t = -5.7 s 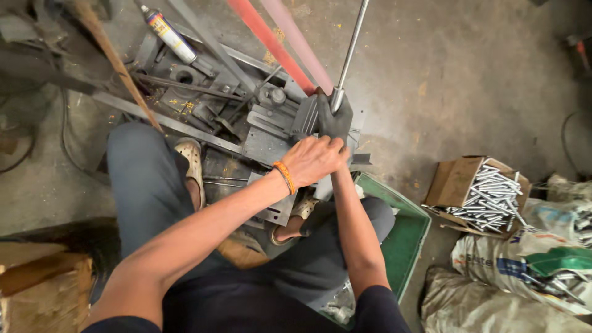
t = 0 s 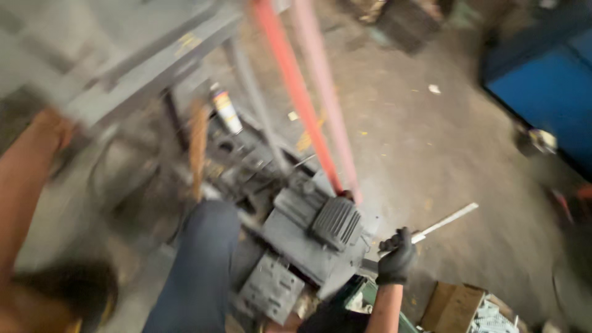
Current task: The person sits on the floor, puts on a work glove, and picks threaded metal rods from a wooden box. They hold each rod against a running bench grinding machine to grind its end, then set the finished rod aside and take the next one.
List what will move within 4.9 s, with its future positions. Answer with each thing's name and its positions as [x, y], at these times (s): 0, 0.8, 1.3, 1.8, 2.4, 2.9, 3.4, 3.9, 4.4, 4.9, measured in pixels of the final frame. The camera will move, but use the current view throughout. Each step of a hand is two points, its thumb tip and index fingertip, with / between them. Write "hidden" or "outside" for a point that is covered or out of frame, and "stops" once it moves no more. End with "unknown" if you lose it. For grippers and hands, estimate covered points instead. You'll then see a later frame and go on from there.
steel holder rod with collar: [430, 230] [438, 249] [413, 262] [419, 260] [426, 254] [427, 255] stops
left hand: [71, 101]/[60, 113] [373, 255]/[372, 266] [241, 235]/[254, 199] unknown
right hand: [406, 225]/[400, 231] [414, 239]/[410, 246] [391, 246]/[387, 253] [397, 247]/[393, 251] [406, 244]/[399, 248] stops

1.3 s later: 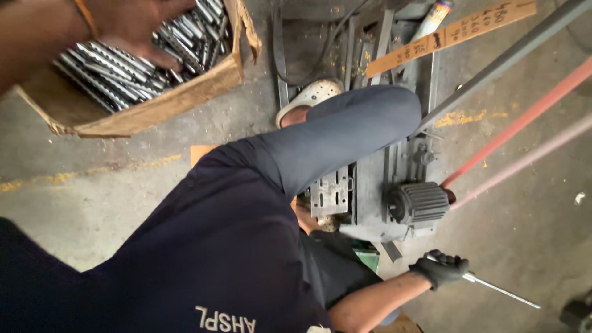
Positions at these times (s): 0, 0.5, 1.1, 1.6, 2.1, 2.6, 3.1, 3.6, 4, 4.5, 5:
steel holder rod with collar: [483, 282] [482, 284] [482, 286] [483, 287] [480, 292] [478, 286] [475, 287] [476, 289] [495, 292] [438, 248] [406, 230]
bunch of perforated metal tubes: hidden hidden hidden hidden [172, 46] outside outside outside outside [446, 100] [481, 161]
right hand: [478, 257]/[466, 257] [476, 261]/[466, 260] [475, 266]/[463, 263] [473, 265]/[463, 262] [474, 270]/[463, 267] [474, 265]/[463, 263] [470, 266]/[462, 265] [471, 267]/[462, 264] [489, 286]/[469, 266] [403, 268]/[388, 249] [385, 258]/[367, 244]

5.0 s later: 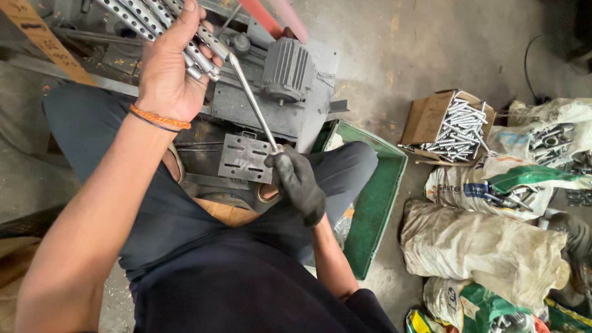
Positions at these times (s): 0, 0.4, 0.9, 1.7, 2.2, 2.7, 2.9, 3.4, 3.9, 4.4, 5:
steel holder rod with collar: [262, 120] [263, 116] [258, 46] [244, 32] [248, 39] [247, 34] [244, 23] [245, 2] outside outside outside
bunch of perforated metal tubes: [162, 23] [204, 23] [180, 4] outside outside outside outside outside outside outside outside
perforated metal tube: [196, 30] [225, 31] outside outside outside outside outside outside outside outside outside
left hand: [187, 7]/[195, 19] [248, 46]/[241, 44] [217, 20]/[209, 19] outside outside outside outside outside outside outside outside
right hand: [280, 157]/[269, 165] [272, 144]/[265, 148] [243, 54]/[245, 63] [231, 41]/[236, 52] [234, 49]/[238, 57] [233, 41]/[238, 50] [230, 31]/[235, 41] [226, 3]/[230, 13] outside outside outside

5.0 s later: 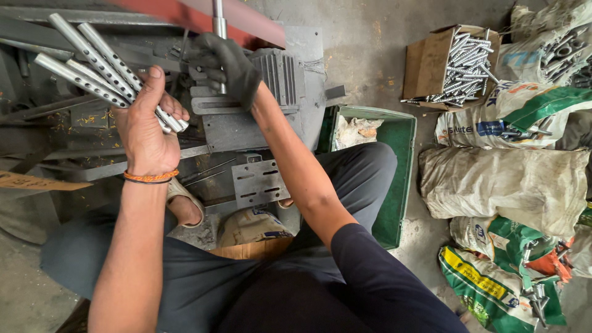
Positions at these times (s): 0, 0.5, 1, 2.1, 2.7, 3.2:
steel holder rod with collar: [219, 26] [213, 26] [206, 29] [236, 96] [264, 154] [255, 166]
bunch of perforated metal tubes: [111, 79] [108, 77] [100, 73] [145, 83] [150, 119] [120, 111]
perforated metal tube: [217, 7] [213, 10] [202, 9] [220, 67] [158, 113] [158, 103]
left hand: [155, 71]/[153, 83] [153, 71]/[150, 82] [147, 65]/[141, 80] [166, 89]/[151, 72] [149, 110]/[142, 96] [115, 78]/[122, 102]
right hand: [202, 39]/[194, 49] [190, 33]/[190, 47] [185, 35]/[184, 47] [222, 119]/[227, 118] [277, 178]/[275, 169] [281, 196]/[278, 209]

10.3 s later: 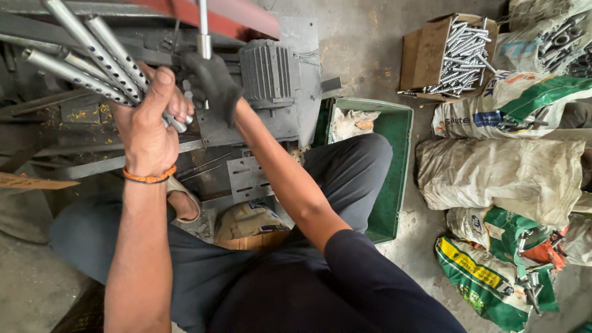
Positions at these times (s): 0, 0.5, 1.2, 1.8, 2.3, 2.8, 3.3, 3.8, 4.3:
steel holder rod with collar: [204, 44] [212, 90] [250, 146] [334, 170] [413, 216] [357, 193] [273, 192] [278, 184] [236, 94]
bunch of perforated metal tubes: [106, 74] [108, 84] [166, 100] [175, 106] [164, 110] [177, 115] [161, 114] [182, 111] [126, 89]
perforated metal tube: [203, 15] [195, 57] [223, 97] [334, 121] hidden hidden hidden hidden hidden
perforated metal tube: hidden hidden hidden hidden hidden [212, 112] [206, 110] [227, 114] [225, 55]
left hand: [167, 73]/[157, 91] [170, 72]/[153, 69] [208, 111]/[208, 102] [173, 101]/[199, 118] [172, 100]/[186, 104] [181, 95]/[196, 99] [172, 92]/[193, 93] [238, 117]/[237, 113] [156, 72]/[156, 76]
right hand: [179, 44]/[183, 62] [194, 95]/[203, 91] [236, 157]/[249, 154] [317, 193]/[320, 194] [405, 220]/[407, 237] [346, 237]/[337, 235] [287, 232]/[283, 221] [286, 216]/[281, 211] [219, 103]/[227, 111]

